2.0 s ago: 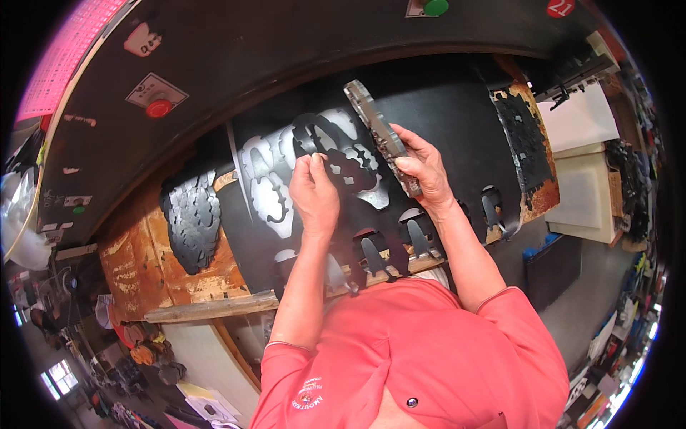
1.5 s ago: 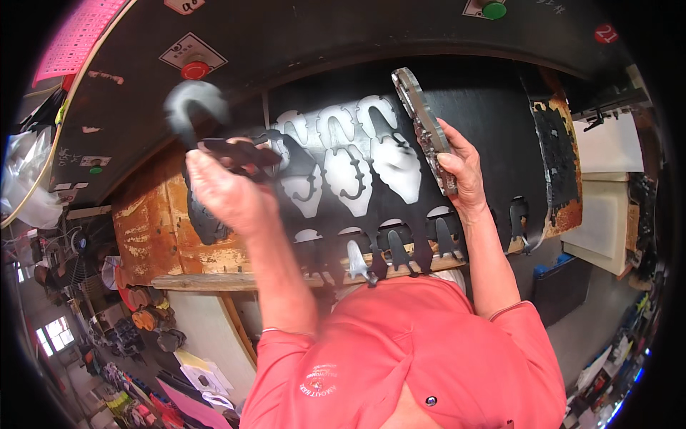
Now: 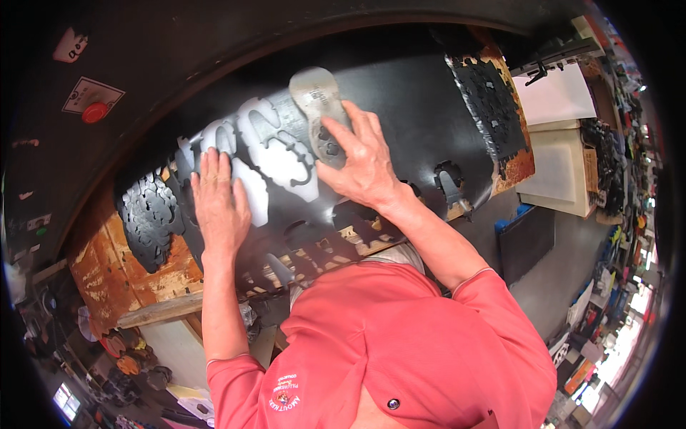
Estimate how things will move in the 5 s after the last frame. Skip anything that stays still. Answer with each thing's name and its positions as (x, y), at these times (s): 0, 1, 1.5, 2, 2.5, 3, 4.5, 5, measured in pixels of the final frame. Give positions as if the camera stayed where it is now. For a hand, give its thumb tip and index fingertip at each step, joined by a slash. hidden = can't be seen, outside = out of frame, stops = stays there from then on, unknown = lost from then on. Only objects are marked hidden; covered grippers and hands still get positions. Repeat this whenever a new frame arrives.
metal sole-shaped cutting die: (323, 116) (326, 135) hidden hidden hidden (312, 129) (359, 98) (359, 97)
large black rubber sheet: (327, 198) (322, 189) (364, 205) (362, 207) (352, 203) (322, 188) stops
worn wooden sliding press table: (150, 287) (154, 290) (167, 281) (173, 289) (168, 279) (149, 283) stops
black cut rubber sole piece: hidden hidden hidden hidden hidden hidden (198, 151) (159, 196)
left hand: (234, 183)/(223, 155) (316, 241)/(315, 245) (307, 228)/(302, 237) (311, 226)/(303, 231) (317, 234)/(309, 241) (299, 172)/(292, 150) (192, 179)/(198, 173) (148, 221)/(151, 224)
right hand: (323, 161)/(326, 119) (351, 143)/(358, 120) (444, 107)/(447, 110) (403, 173)/(409, 174) (410, 180)/(415, 183) (317, 159)/(324, 109) (375, 109)/(365, 87) (376, 112)/(369, 88)

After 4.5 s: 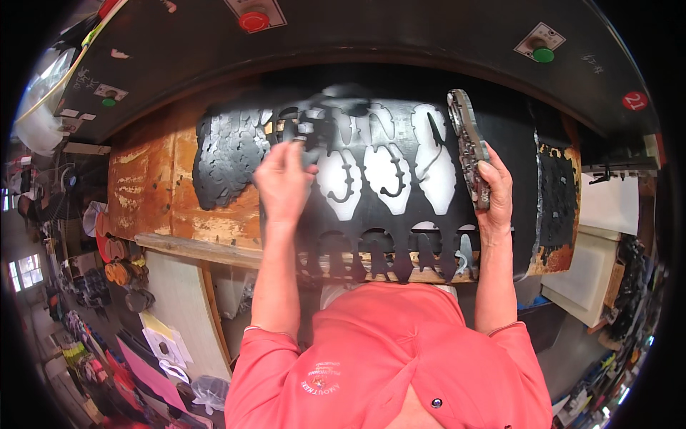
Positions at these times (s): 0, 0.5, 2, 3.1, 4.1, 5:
metal sole-shaped cutting die: (469, 148) (469, 147) (475, 175) hidden (473, 148) (499, 156)
large black rubber sheet: (413, 209) (413, 209) (441, 211) (439, 248) (427, 211) (427, 211)
worn wooden sliding press table: (188, 220) (188, 220) (204, 231) (231, 267) (208, 221) (208, 221)
black cut rubber sole piece: (313, 123) (250, 144) hidden hidden hidden hidden
left hand: (296, 145)/(302, 143) (228, 161)/(227, 165) (409, 253)/(407, 255) (411, 242)/(400, 247) (434, 207)/(439, 183) (467, 185)/(467, 179)
right hand: (479, 163)/(475, 140) (478, 166)/(477, 142) (501, 162)/(503, 158) (477, 228)/(480, 235) (455, 186)/(473, 152) (496, 181)/(494, 148)

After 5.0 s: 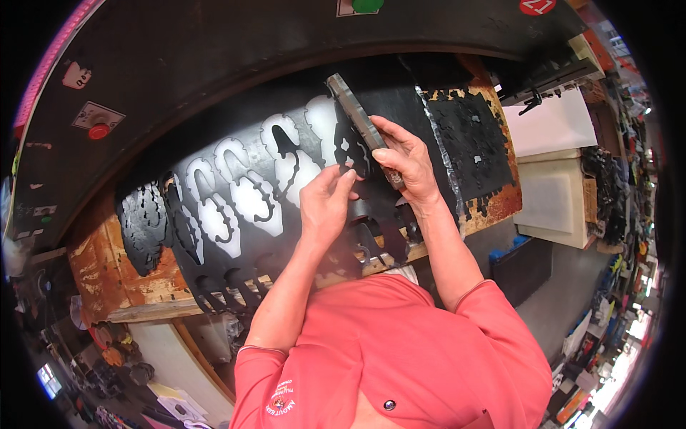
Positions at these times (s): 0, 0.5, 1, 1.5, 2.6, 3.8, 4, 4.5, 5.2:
metal sole-shaped cutting die: (364, 129) (373, 126) (370, 126) (378, 117) (396, 144) hidden hidden (376, 137) (414, 120)
large black rubber sheet: (295, 214) (295, 214) (295, 214) (295, 214) (328, 209) (326, 207) (321, 197) (323, 209) (323, 209)
worn wooden sliding press table: (139, 287) (139, 287) (139, 287) (139, 287) (149, 301) (162, 307) (155, 304) (133, 289) (133, 289)
black cut rubber sole piece: (348, 148) (168, 184) (147, 216) (149, 219) hidden hidden hidden hidden hidden
left hand: (348, 172)/(350, 164) (170, 205)/(175, 201) (145, 214)/(134, 215) (227, 199)/(209, 183) (310, 252)/(306, 256) (309, 245)/(299, 252) (310, 251)/(300, 258) (302, 217)/(305, 208) (361, 169)/(358, 145)
right hand: (375, 155)/(369, 120) (388, 149)/(380, 118) (382, 152)/(377, 120) (375, 155)/(386, 118) (398, 147)/(414, 123) (386, 204)/(391, 205) (388, 209)/(392, 210) (362, 163)/(383, 120) (419, 147)/(414, 110)

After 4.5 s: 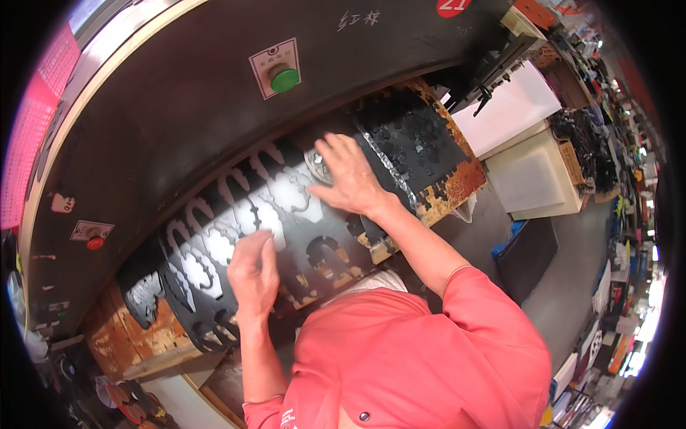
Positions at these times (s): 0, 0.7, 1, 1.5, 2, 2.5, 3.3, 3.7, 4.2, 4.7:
metal sole-shaped cutting die: (315, 159) (344, 135) (343, 132) (348, 135) (350, 134) (348, 133) (431, 112) (413, 136) (347, 124) (378, 177)
large black rubber sheet: (295, 227) (295, 227) (295, 227) (295, 227) (295, 227) (295, 227) (303, 233) (301, 233) (297, 236) (270, 204)
black cut rubber sole piece: hidden hidden hidden (317, 155) (160, 245) (150, 268) hidden hidden hidden hidden
left hand: (267, 243)/(267, 236) (314, 192)/(305, 171) (372, 179)/(354, 169) (304, 178)/(306, 175) (163, 264)/(167, 262) (148, 287)/(153, 295) (248, 230)/(233, 205) (247, 232)/(233, 207) (256, 239)/(242, 215) (308, 277)/(290, 251)
right hand: (314, 186)/(321, 142) (354, 155)/(347, 126) (347, 146)/(345, 128) (351, 146)/(349, 125) (354, 145)/(353, 122) (353, 150)/(352, 122) (464, 128)/(432, 96) (434, 127)/(410, 120) (344, 157)/(356, 121) (382, 210)/(387, 174)

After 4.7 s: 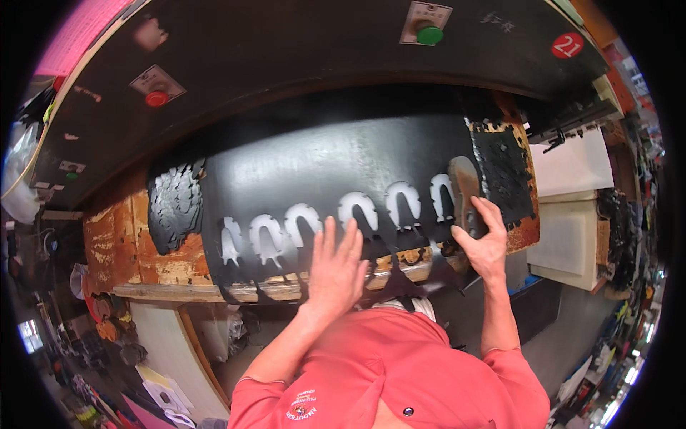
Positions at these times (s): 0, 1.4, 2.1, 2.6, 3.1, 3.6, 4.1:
metal sole-shaped cutting die: (466, 198) (400, 154) (261, 166) (252, 172) (254, 187) (244, 200) hidden
large black rubber sheet: (348, 177) (330, 188) (361, 191) (361, 191) (361, 191) (340, 196) (346, 219)
worn wooden sliding press table: (161, 266) (161, 266) (161, 266) (161, 266) (161, 266) (156, 273) (165, 292)
left hand: (363, 264)/(357, 233) (246, 214)/(240, 189) (242, 212)/(230, 183) (236, 216)/(229, 182) (229, 249)/(226, 234) (233, 248)/(234, 247) (231, 240)/(232, 239)
right hand: (456, 229)/(473, 198) (401, 192)/(406, 156) (259, 206)/(264, 170) (244, 202)/(251, 164) (269, 229)/(262, 179) (358, 170)/(362, 178) (383, 205)/(392, 210)

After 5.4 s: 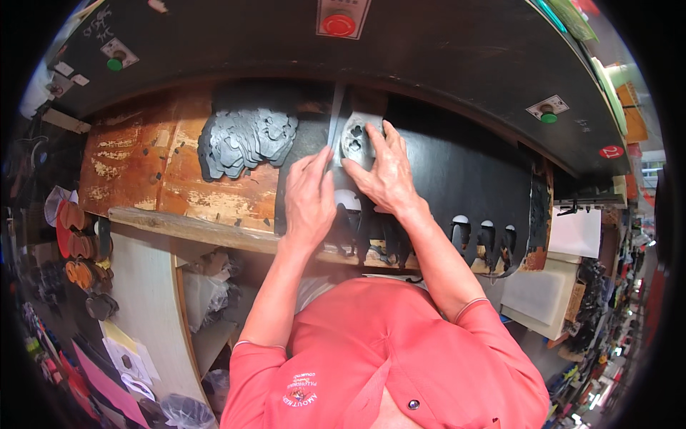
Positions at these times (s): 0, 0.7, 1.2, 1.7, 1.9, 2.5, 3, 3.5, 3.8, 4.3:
metal sole-shaped cutting die: (361, 134) (394, 131) (401, 132) (400, 132) (401, 133) (405, 139) (398, 152) hidden hidden hidden
large black rubber sheet: (423, 177) (423, 177) (423, 177) (423, 177) (423, 177) (423, 177) (452, 191) (438, 216) (426, 222) (426, 219)
worn wooden sliding press table: (188, 193) (188, 193) (188, 193) (188, 193) (188, 193) (188, 193) (199, 193) (195, 209) (214, 237) (214, 242)
black cut rubber sole piece: hidden hidden (338, 125) (280, 123) stops
left hand: (328, 175)/(328, 150) (400, 178)/(382, 152) (302, 135)/(307, 136) (261, 139)/(265, 153) (261, 137)/(260, 160) (346, 180)/(343, 154) (345, 225)/(340, 232) (347, 206)/(336, 213) (346, 202)/(334, 210) (348, 212)/(338, 218)
right hand: (346, 164)/(370, 126) (401, 150)/(401, 124) (410, 146)/(403, 123) (409, 150)/(403, 125) (408, 150)/(404, 122) (386, 177)/(404, 140) (379, 172)/(403, 139) (531, 169)/(529, 172) (455, 209)/(458, 215) (457, 204)/(457, 211)

